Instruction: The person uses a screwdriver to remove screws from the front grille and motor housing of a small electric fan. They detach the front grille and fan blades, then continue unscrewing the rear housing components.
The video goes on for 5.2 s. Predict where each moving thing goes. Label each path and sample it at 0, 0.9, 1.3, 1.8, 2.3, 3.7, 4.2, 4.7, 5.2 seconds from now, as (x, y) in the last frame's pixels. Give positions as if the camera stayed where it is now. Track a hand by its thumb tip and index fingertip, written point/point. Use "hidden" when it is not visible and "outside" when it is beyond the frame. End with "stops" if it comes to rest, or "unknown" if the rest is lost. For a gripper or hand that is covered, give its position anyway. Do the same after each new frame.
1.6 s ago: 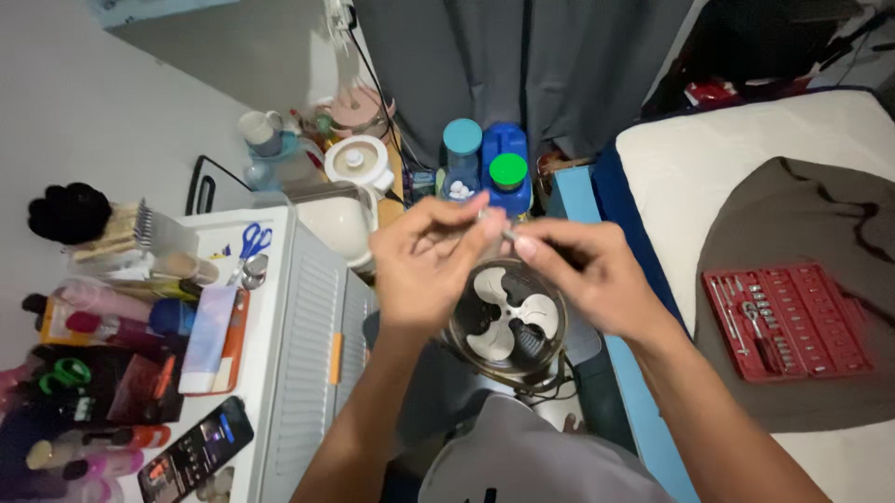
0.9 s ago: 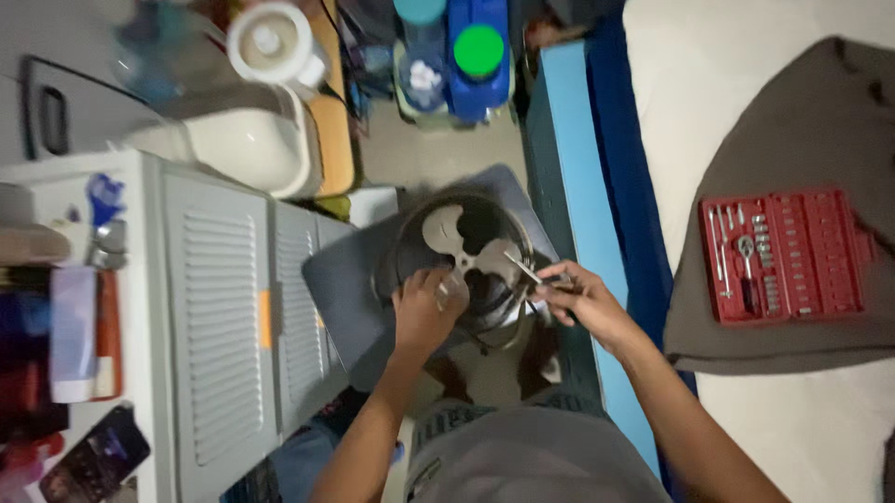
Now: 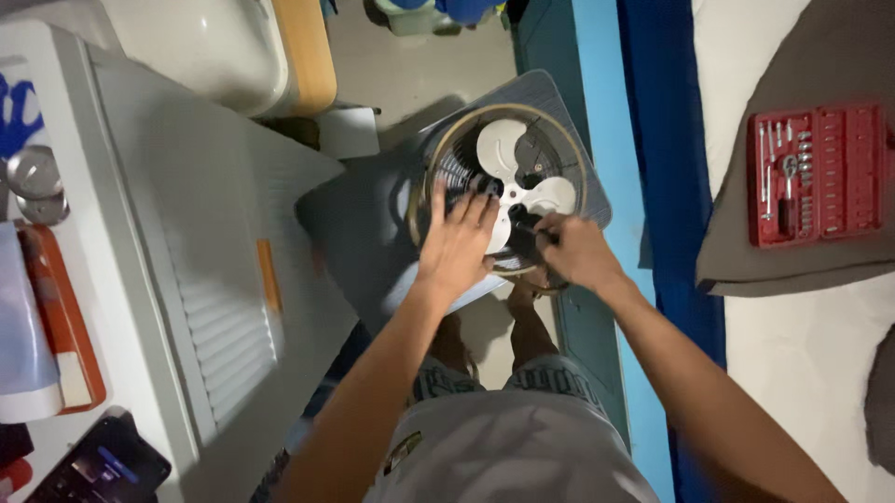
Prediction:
black-handled socket screwdriver: (543, 235) (534, 228) (547, 229) (554, 227) (556, 238) (571, 238) (581, 193) (537, 198) (526, 192)
small electric fan with white blades: (510, 194) (510, 213) (517, 210) (531, 200) (530, 197) (533, 187) (538, 192) (536, 195) (545, 183)
small chrome socket: hidden hidden hidden hidden hidden (540, 235) (533, 193) (519, 196) (507, 199)
left hand: (487, 261)/(491, 200) (477, 243)/(490, 215) (479, 246)/(491, 194) (529, 240)/(532, 233) (531, 244)/(524, 228) (536, 238)/(529, 219) (513, 242)/(508, 235) (493, 231)/(444, 226) (509, 232)/(449, 209)
right hand: (540, 238)/(538, 227) (530, 238)/(546, 231) (543, 236)/(559, 221) (552, 237)/(550, 224) (553, 238)/(552, 233) (579, 240)/(569, 228) (599, 197)/(589, 184) (544, 195)/(535, 187) (537, 206)/(550, 194)

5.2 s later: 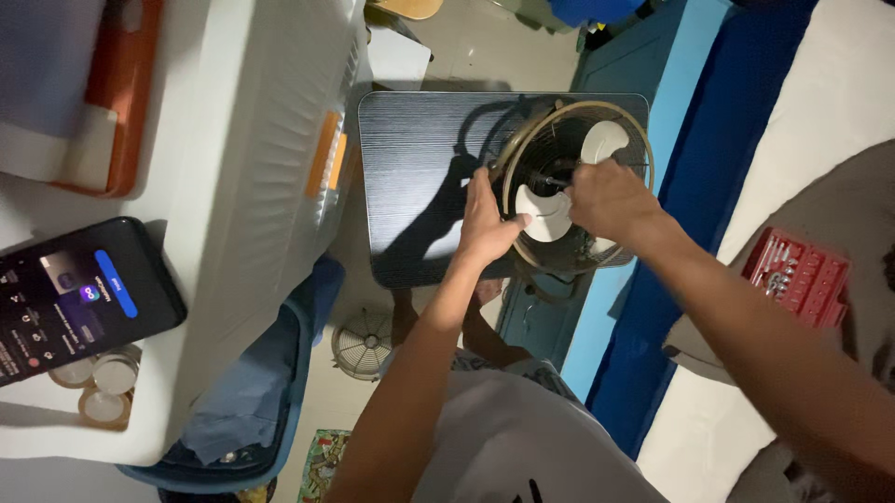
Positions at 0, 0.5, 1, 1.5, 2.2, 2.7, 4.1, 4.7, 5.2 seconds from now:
black-handled socket screwdriver: (568, 183) (585, 178) (666, 230) (843, 320) (797, 319) (770, 357) (757, 359) (770, 358) (874, 309)
small electric fan with white blades: (576, 187) (576, 194) (625, 142) stops
small chrome socket: (551, 179) (537, 176) (646, 191) hidden hidden (788, 243) hidden hidden hidden
small chrome socket: hidden hidden hidden hidden hidden hidden hidden (772, 270) outside
left hand: (528, 214)/(483, 164) (524, 211)/(490, 162) (660, 174)/(664, 168) (799, 242)/(795, 254) (760, 263)/(769, 279) (793, 246)/(782, 243) (764, 270)/(775, 270) (766, 272)/(775, 266) outside
right hand: (572, 199)/(587, 195) (592, 194)/(591, 174) (668, 236)/(649, 225) (847, 317)/(841, 310) (801, 317)/(787, 318) (785, 352)/(762, 349) (768, 356)/(747, 350) (782, 353)/(760, 347) (892, 310)/(867, 295)

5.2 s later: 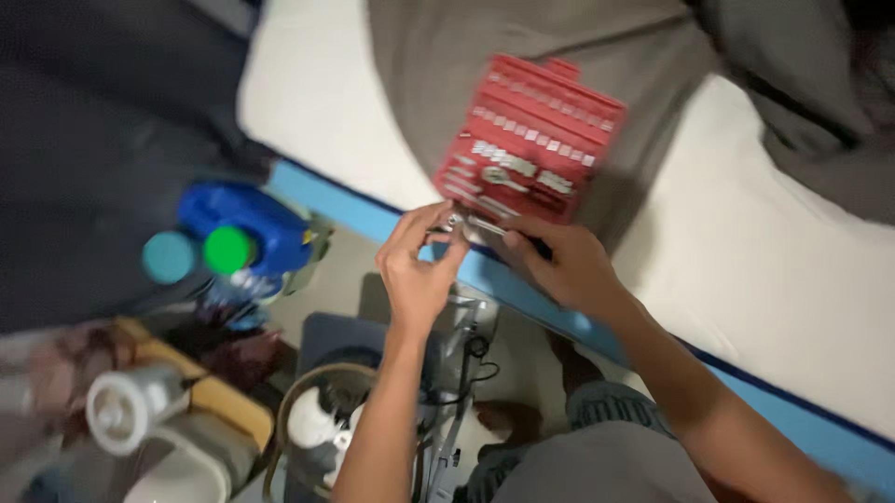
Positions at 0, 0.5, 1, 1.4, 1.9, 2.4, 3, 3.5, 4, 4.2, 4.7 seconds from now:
black-handled socket screwdriver: (515, 238) (244, 444) outside outside outside outside outside (325, 438) (383, 389) (388, 390) (376, 390)
small electric fan with white blades: (340, 436) (340, 436) (340, 436) (340, 436) (340, 436) (340, 436) (340, 436) (340, 436) (328, 397) (335, 389) (337, 389)
small chrome socket: (456, 219) (157, 474) outside outside outside outside outside outside (345, 416) (374, 390) hidden
left hand: (458, 232)/(450, 200) (173, 478)/(138, 477) outside outside outside outside outside outside/(223, 492) (364, 431)/(320, 416) (363, 419)/(321, 408) (369, 423)/(320, 405)
right hand: (509, 238)/(506, 222) (226, 465)/(231, 428) outside outside outside outside outside (309, 455)/(322, 430) (394, 402)/(395, 386) (390, 399)/(393, 385) (384, 404)/(386, 387)

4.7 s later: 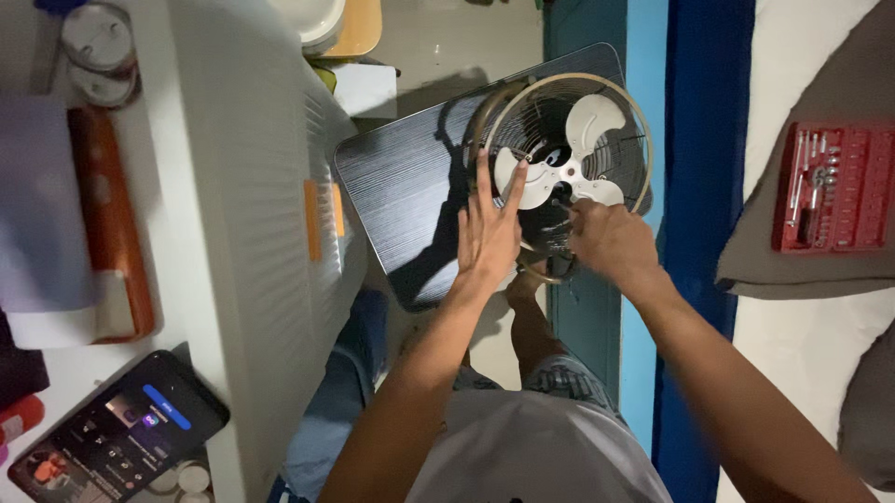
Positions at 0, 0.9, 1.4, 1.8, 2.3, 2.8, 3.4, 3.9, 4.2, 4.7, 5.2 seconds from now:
black-handled socket screwdriver: (569, 210) (566, 204) (564, 212) (568, 206) (594, 211) (616, 242) (662, 256) (791, 232) (827, 235) (826, 228) (836, 217)
small electric fan with white blades: (569, 172) (572, 173) (571, 178) (572, 177) (569, 180) (567, 171) (578, 155) stops
small chrome socket: hidden hidden hidden hidden (555, 203) (570, 216) hidden hidden hidden hidden (844, 188)
left hand: (508, 225)/(520, 163) (512, 227)/(518, 161) (512, 229)/(520, 162) (511, 227)/(519, 163) (512, 226)/(515, 161) (541, 240)/(535, 226) (691, 235)/(688, 221) (794, 165)/(796, 187) (834, 158)/(829, 187) (821, 162)/(828, 182) (862, 177)/(851, 193)
right hand: (571, 228)/(575, 216) (570, 226)/(581, 218) (569, 233)/(564, 213) (571, 219)/(569, 204) (592, 222)/(595, 204) (611, 250)/(611, 240) (669, 267)/(661, 247) (803, 230)/(761, 214) (851, 234)/(808, 215) (858, 224)/(829, 211) (848, 219)/(812, 200)

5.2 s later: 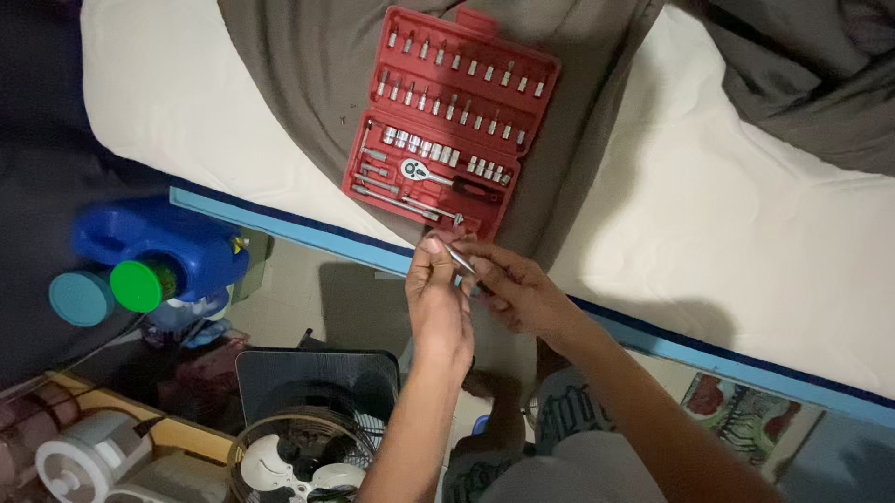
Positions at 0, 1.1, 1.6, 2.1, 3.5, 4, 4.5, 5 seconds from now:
black-handled socket screwdriver: (474, 272) (488, 288) (507, 293) (526, 297) (310, 460) (327, 434) (322, 452) (332, 427)
small electric fan with white blades: (301, 482) (301, 482) (301, 482) (301, 482) (276, 481) (296, 452) (304, 450) (315, 440)
small chrome socket: (446, 246) hidden hidden hidden (295, 457) (318, 435) (322, 453) (329, 425)
left hand: (433, 240)/(456, 239) (421, 233)/(452, 241) (433, 241)/(461, 243) (487, 258)/(509, 272) outside (308, 475)/(283, 468) (315, 471)/(283, 471) (320, 466)/(291, 464)
right hand: (482, 263)/(461, 252) (472, 297)/(462, 281) (478, 298)/(471, 246) (528, 294)/(509, 282) (311, 471)/(313, 450) (332, 448)/(330, 427) (323, 462)/(320, 441) (332, 435)/(341, 425)

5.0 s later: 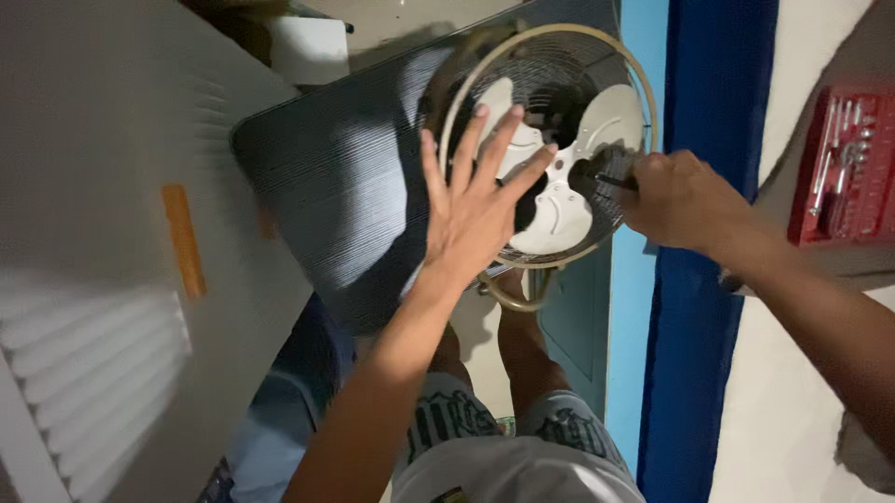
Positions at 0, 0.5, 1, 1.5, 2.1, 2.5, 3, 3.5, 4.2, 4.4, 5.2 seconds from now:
black-handled socket screwdriver: (624, 183) (615, 184) (626, 195) (635, 201) (669, 228) (640, 211) (625, 199) (628, 189) (633, 193) (631, 205) (684, 213)
small electric fan with white blades: (557, 163) (560, 163) (556, 167) (561, 172) (567, 174) (567, 176) (568, 178) (572, 182) (573, 182) (572, 182) (542, 159)
small chrome socket: (600, 176) hidden hidden hidden (626, 209) (609, 191) hidden hidden hidden (604, 195) (633, 182)
left hand: (498, 187)/(551, 147) (497, 192)/(556, 154) (507, 181)/(540, 133) (485, 194)/(549, 124) (478, 190)/(548, 127) (483, 186)/(552, 127) (478, 187)/(549, 131) (482, 194)/(549, 137) (475, 193)/(545, 132) (474, 194)/(545, 134) (577, 214)/(578, 181)
right hand: (632, 190)/(646, 196) (647, 209)/(650, 209) (635, 212)/(644, 213) (636, 231)/(648, 222) (659, 229)/(657, 223) (635, 220)/(637, 203) (624, 219)/(636, 205) (623, 203)/(633, 205) (656, 228)/(620, 188) (650, 236)/(634, 197) (686, 223)/(685, 215)

